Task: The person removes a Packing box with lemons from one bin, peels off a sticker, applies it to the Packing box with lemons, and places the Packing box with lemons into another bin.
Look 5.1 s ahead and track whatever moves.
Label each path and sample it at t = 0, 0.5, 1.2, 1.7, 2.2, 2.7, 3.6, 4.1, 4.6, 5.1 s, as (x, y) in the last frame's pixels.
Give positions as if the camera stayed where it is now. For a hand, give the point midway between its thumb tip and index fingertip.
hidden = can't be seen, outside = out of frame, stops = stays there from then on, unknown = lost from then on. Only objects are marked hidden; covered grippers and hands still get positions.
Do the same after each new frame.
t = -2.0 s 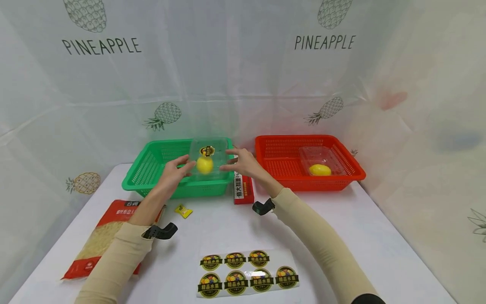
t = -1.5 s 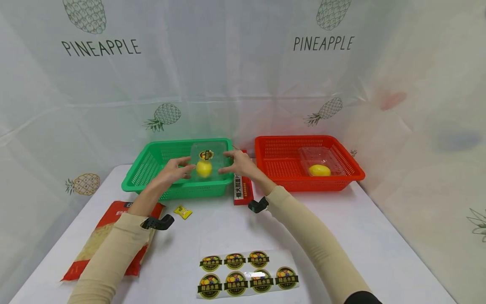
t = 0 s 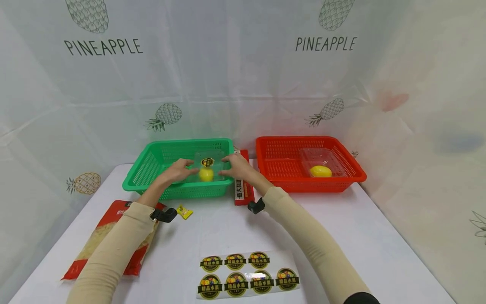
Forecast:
clear plastic box with a lemon: (322, 164) (322, 164) (322, 164) (322, 164) (322, 164) (318, 163) (311, 164) (308, 163) (309, 158) (306, 153)
left hand: (196, 165) (212, 160) (244, 163) (271, 164) (292, 168) (298, 171) (304, 170) (302, 168) (301, 161) (296, 146)
right hand: (219, 167) (227, 164) (272, 168) (312, 168) (328, 160) (331, 163) (327, 164) (326, 164) (325, 159) (325, 149)

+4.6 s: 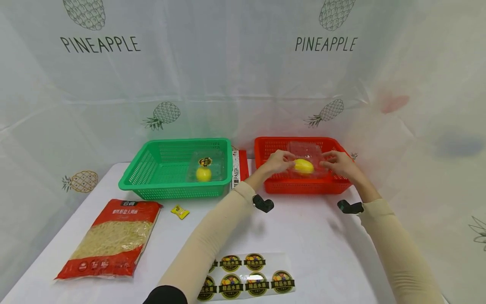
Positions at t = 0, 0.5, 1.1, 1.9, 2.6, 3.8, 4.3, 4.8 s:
clear plastic box with a lemon: (307, 160) (304, 154) (301, 154) (289, 169) (276, 187) (255, 205) (249, 211) (244, 216)
left hand: (299, 161) (294, 147) (289, 148) (269, 165) (250, 180) (229, 188) (222, 195) (218, 199)
right hand: (324, 161) (324, 150) (324, 145) (315, 150) (299, 166) (283, 188) (277, 197) (272, 206)

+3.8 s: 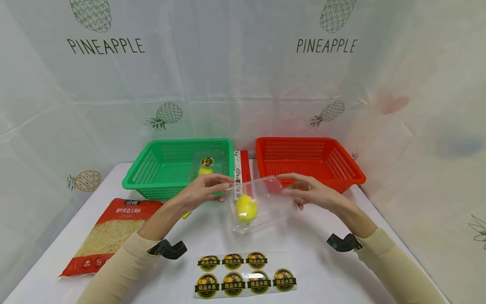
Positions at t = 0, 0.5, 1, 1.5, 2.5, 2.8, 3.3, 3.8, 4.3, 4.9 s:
clear plastic box with a lemon: (257, 203) (251, 210) (246, 214) (241, 219) (244, 217) stops
left hand: (231, 187) (225, 193) (221, 197) (218, 201) (222, 202) (221, 201) (218, 201) (214, 215) (225, 249) (240, 273)
right hand: (285, 187) (279, 195) (274, 205) (268, 210) (269, 206) (269, 205) (272, 207) (282, 231) (273, 263) (263, 264)

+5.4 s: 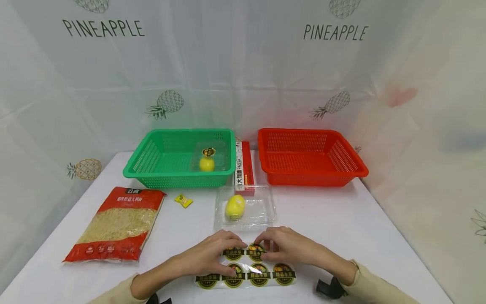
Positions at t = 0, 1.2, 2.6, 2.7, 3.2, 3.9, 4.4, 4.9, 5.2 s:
round black and gold sticker: (256, 252) (256, 252) (264, 238) (263, 234) (261, 213) (250, 198) (247, 192) stops
left hand: (243, 266) (243, 265) (243, 264) (243, 264) (246, 240) (246, 199) (241, 192) stops
right hand: (260, 257) (259, 256) (265, 237) (265, 233) (263, 213) (252, 198) (252, 192) stops

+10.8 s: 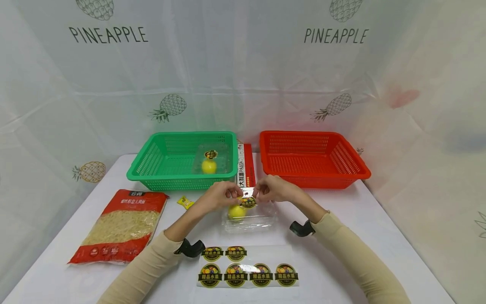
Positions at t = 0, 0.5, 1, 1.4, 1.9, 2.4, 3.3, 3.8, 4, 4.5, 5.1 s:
clear plastic box with a lemon: (249, 211) (249, 211) (249, 211) (249, 211) (249, 211) (249, 211) (249, 211) (249, 208) (250, 206) (250, 195) (234, 181)
round black and gold sticker: (248, 202) (248, 202) (248, 201) (249, 201) (249, 200) (249, 200) (248, 199) (249, 197) (251, 196) (248, 185) (233, 173)
left hand: (242, 201) (242, 200) (244, 198) (245, 203) (246, 202) (245, 199) (224, 195) (225, 197) (226, 197) (223, 189) (206, 180)
right hand: (258, 200) (258, 200) (255, 199) (256, 203) (257, 202) (255, 200) (277, 211) (279, 209) (282, 206) (283, 190) (265, 167)

